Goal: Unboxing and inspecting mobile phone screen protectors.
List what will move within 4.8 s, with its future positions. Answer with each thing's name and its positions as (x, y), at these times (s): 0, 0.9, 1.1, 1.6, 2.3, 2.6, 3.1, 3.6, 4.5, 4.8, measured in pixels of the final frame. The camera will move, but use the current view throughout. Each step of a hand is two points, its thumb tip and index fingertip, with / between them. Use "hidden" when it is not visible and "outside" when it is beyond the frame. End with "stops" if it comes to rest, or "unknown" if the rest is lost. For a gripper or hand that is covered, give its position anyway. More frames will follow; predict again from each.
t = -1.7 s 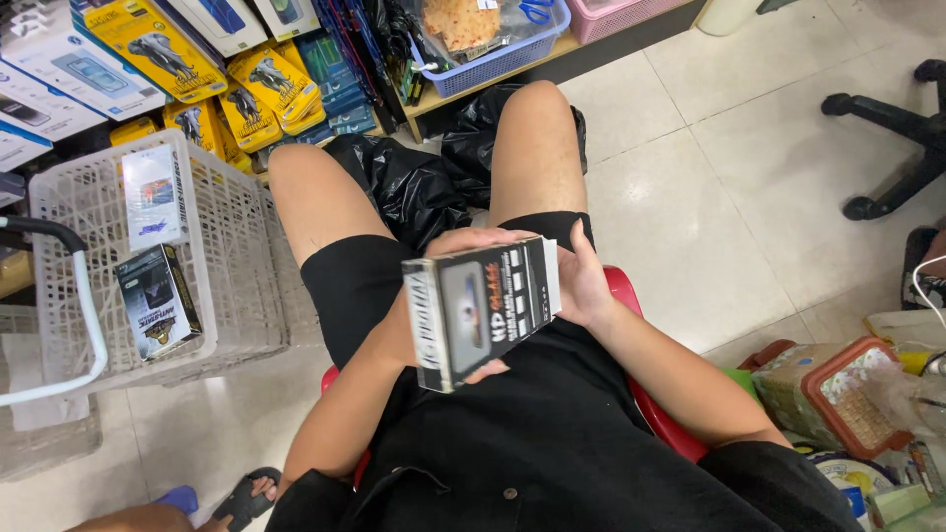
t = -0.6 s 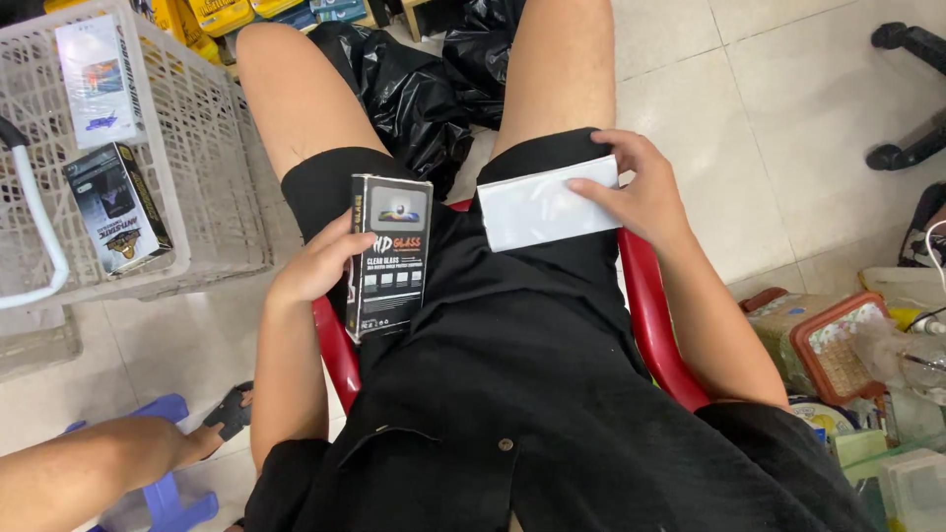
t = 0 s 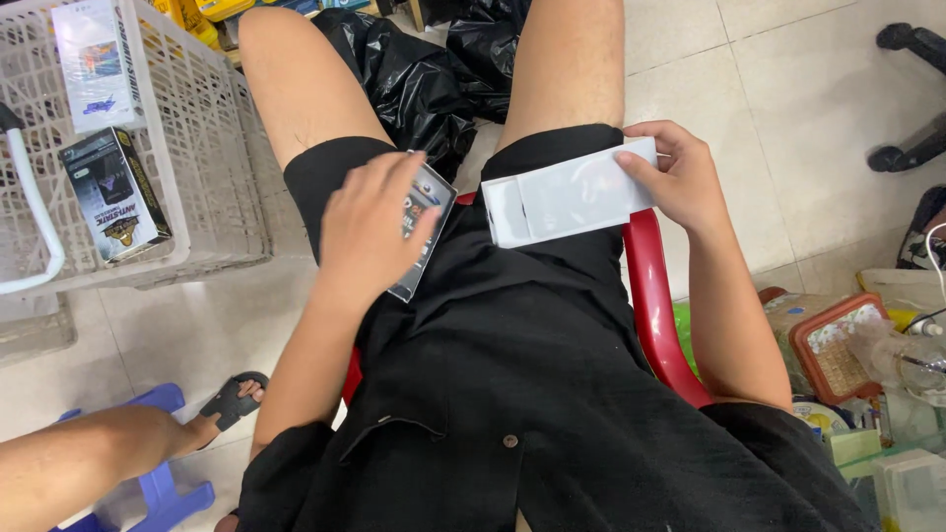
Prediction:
black HD Glass box: (423, 222) (393, 262) (336, 285) stops
stack of white sleeves: (562, 195) (551, 199) (566, 151) (497, 87) (584, 231) (588, 207) (589, 233) (574, 256) stops
white protector sleeve: (585, 188) (588, 197) (616, 170) (588, 151) (776, 99) (787, 100) (669, 103) (533, 219) (530, 282) (531, 257)
HD Glass screen protector with orange gorilla: hidden hidden hidden hidden hidden hidden hidden (539, 204) (570, 256) (592, 224)
left hand: (430, 212)/(411, 152) (419, 263)/(404, 192) (474, 243)/(455, 149) (466, 124)/(503, 105) (572, 200)/(588, 182) (593, 187)/(585, 191) (573, 229)/(592, 197) (573, 319)/(597, 175) (528, 336)/(588, 262) (532, 302)/(591, 221)
right hand: (623, 156)/(626, 134) (615, 174)/(620, 149) (643, 147)/(640, 122) (650, 161)/(641, 110) (804, 112)/(783, 72) (818, 102)/(799, 61) (714, 125)/(706, 89) (603, 208)/(585, 171) (584, 262)/(597, 237) (600, 214)/(616, 199)

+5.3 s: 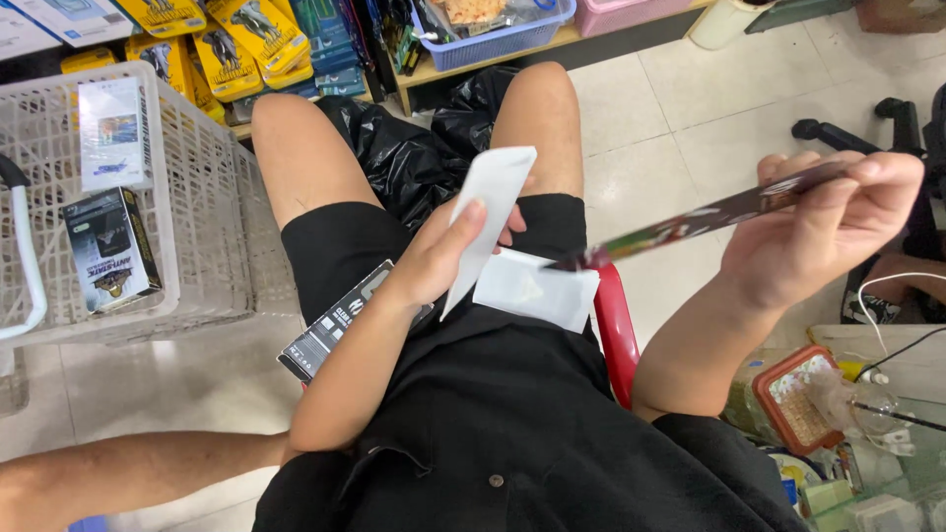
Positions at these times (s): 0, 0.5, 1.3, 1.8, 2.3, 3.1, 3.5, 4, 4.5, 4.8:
white protector sleeve: (485, 222) (493, 252) (423, 187) (429, 195) (487, 210) (513, 254) (506, 253) (513, 255) (510, 241) (498, 239)
HD Glass screen protector with orange gorilla: (709, 216) (535, 259) (481, 212) (492, 212) (531, 248) (682, 229) (698, 220) (666, 193) (578, 198) (523, 212)
left hand: (485, 216)/(524, 193) (470, 247)/(581, 258) (411, 209)/(513, 185) (423, 215)/(491, 215) (480, 230)/(555, 250) (504, 250)/(513, 231) (496, 248)/(498, 225) (514, 253)/(512, 229) (509, 242)/(503, 225) (508, 236)/(500, 220)
right hand: (832, 180)/(847, 182) (592, 175)/(612, 165) (487, 395)/(444, 333) (501, 383)/(446, 296) (615, 270)/(530, 153) (755, 201)/(756, 186) (843, 212)/(815, 200) (747, 188)/(812, 145) (655, 199)/(677, 175) (545, 221)/(551, 205)

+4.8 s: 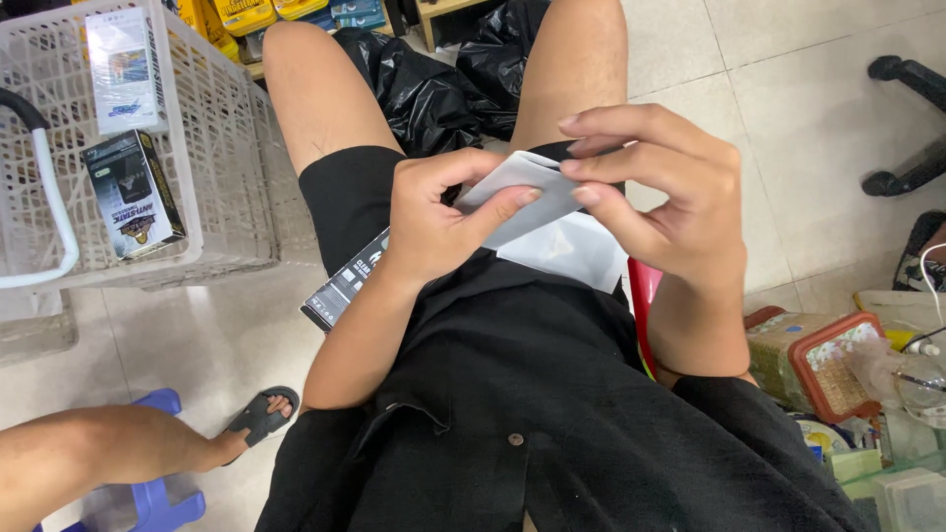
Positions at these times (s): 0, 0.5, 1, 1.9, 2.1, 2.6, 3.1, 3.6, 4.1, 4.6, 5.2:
black HD Glass box: (352, 284) (401, 268) (390, 275) (458, 272) (476, 253) (489, 237) (501, 237) (498, 226) (499, 225) (505, 225) (458, 193)
white protector sleeve: (520, 197) (597, 200) (620, 172) (682, 263) (647, 284) (558, 307) (541, 305) (588, 291) (625, 245) (556, 241) hidden
left hand: (531, 193)/(524, 174) (432, 255)/(412, 178) (355, 322)/(343, 274) (455, 255)/(458, 235) (473, 235)/(450, 239) (474, 234)/(494, 243) (500, 274)/(480, 268) (495, 253)/(441, 254) (452, 236)/(451, 242) (459, 224)/(460, 234) (452, 211)/(392, 148)
right hand: (576, 177)/(584, 158) (630, 185)/(644, 162) (675, 165)/(698, 144) (752, 221)/(764, 184) (749, 273)/(756, 214) (570, 300)/(554, 290) (565, 296)/(549, 285) (602, 279)/(596, 270) (738, 248)/(733, 208) (586, 244)/(581, 223) (587, 206)/(593, 173)

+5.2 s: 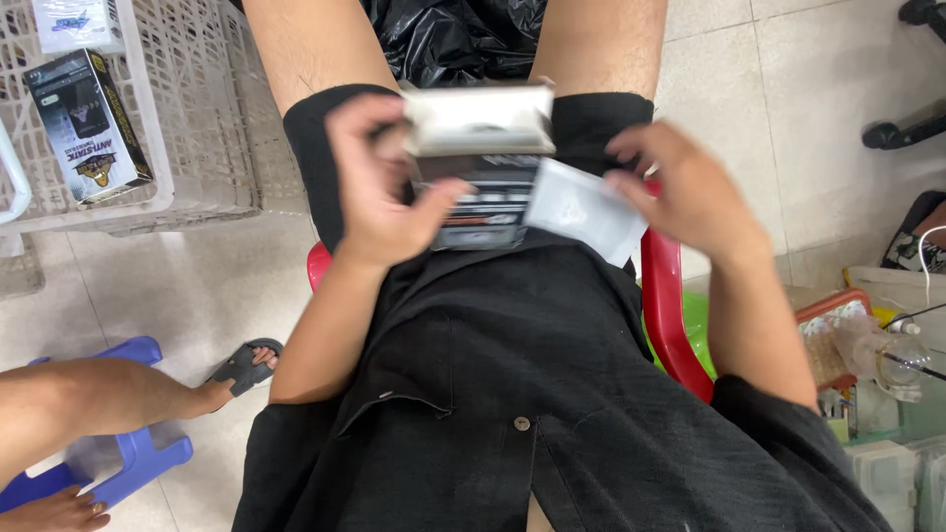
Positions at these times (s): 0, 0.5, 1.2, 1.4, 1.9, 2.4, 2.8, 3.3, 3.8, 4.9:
black HD Glass box: (476, 170) (407, 232) (348, 324) stops
white protector sleeve: hidden (582, 204) (576, 266) (547, 319) (587, 238) (589, 246) (560, 247) (561, 238) (539, 154) (414, 12)
black and gold Super Glass screen protector: hidden hidden hidden hidden hidden hidden hidden (646, 207) (684, 324) (494, 125)
left hand: (464, 186)/(399, 109) (422, 212)/(412, 164) (537, 306)/(569, 216) (579, 372)/(608, 328) (571, 326)/(633, 246) (574, 328)/(630, 242) (550, 321)/(561, 266) (559, 288)/(592, 221) (556, 212)/(603, 168) (391, 89)/(537, 78)
right hand: (608, 184)/(619, 147) (606, 198)/(618, 177) (631, 248)/(630, 205) (633, 315)/(623, 288) (642, 201)/(698, 173) (632, 226)/(688, 197) (662, 206)/(654, 213) (678, 195)/(699, 179) (803, 295)/(808, 266) (467, 341)/(428, 287)

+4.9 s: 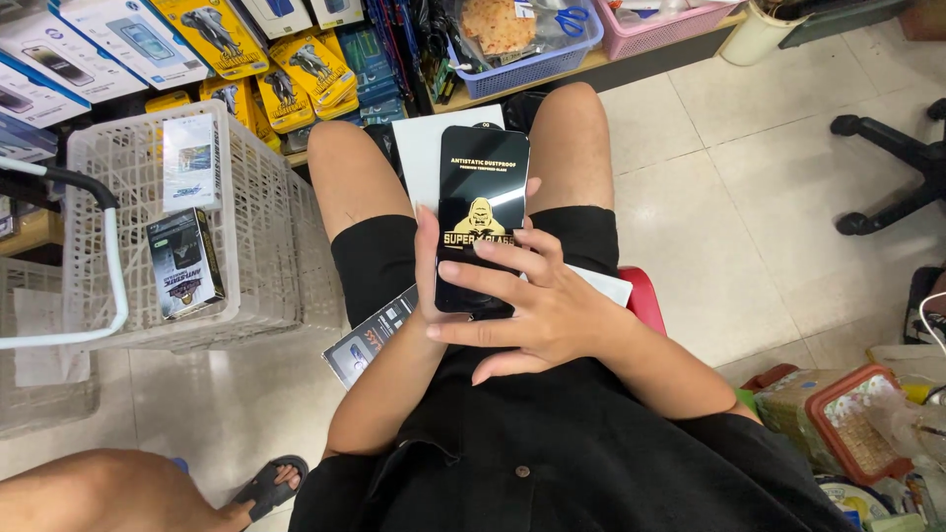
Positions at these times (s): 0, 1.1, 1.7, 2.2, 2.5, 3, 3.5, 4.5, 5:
white protector sleeve: (424, 155) (425, 174) (479, 185) (549, 229) (548, 250) (530, 257) (535, 259) (519, 257) (525, 249)
black and gold Super Glass screen protector: (482, 219) (487, 226) (528, 246) (570, 295) (586, 278) (601, 250) (718, 230) (594, 209) (569, 217)
left hand: (410, 201)/(509, 187) (432, 219)/(493, 206) (473, 229)/(542, 239) (523, 274)/(590, 304) (547, 295)/(586, 279) (511, 261)/(512, 239) (522, 264)/(520, 232) (522, 257)/(516, 237) (521, 255)/(514, 233)
right hand: (473, 386)/(439, 338) (507, 378)/(450, 295) (584, 320)/(495, 233) (689, 223)/(602, 139) (602, 257)/(614, 196) (648, 237)/(657, 204) (804, 216)/(874, 193) (661, 202)/(687, 183) (609, 215)/(614, 206)

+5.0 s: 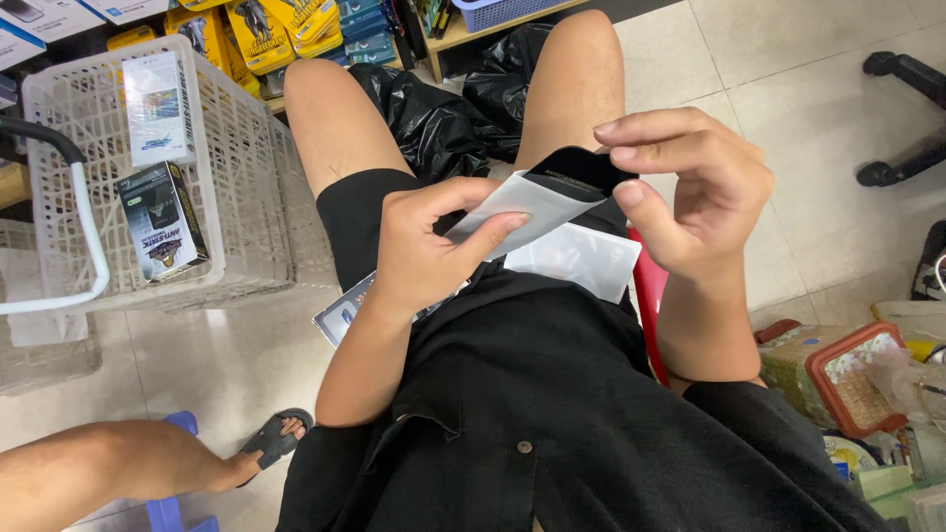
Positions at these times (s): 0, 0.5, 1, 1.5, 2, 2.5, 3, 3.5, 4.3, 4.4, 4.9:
black HD Glass box: (347, 309) (347, 309) (430, 272) (435, 257) (438, 251) (433, 254) (445, 262) (432, 257) (422, 264) (420, 274) (420, 274)
white protector sleeve: (525, 211) (521, 207) (558, 187) (499, 219) (539, 217) (531, 221) (488, 233) hidden hidden hidden hidden
white protector sleeve: hidden hidden hidden hidden hidden hidden hidden (565, 253) (583, 227) (576, 223) (509, 362)
left hand: (521, 218)/(513, 193) (519, 221)/(510, 196) (450, 305)/(435, 247) (467, 280)/(425, 193) (469, 277)/(424, 204) (469, 279)/(418, 199) (485, 285)/(448, 201) (450, 295)/(429, 198) (466, 267)/(449, 208) (484, 276)/(475, 211) (523, 389)/(593, 319)
right hand: (623, 173)/(629, 162) (536, 231)/(551, 181) (575, 190)/(600, 181) (527, 235)/(554, 213) (565, 230)/(587, 201) (560, 230)/(595, 207) (532, 257)/(537, 196) (581, 273)/(582, 203) (613, 220)/(631, 198) (608, 225)/(630, 202) (575, 367)/(582, 334)

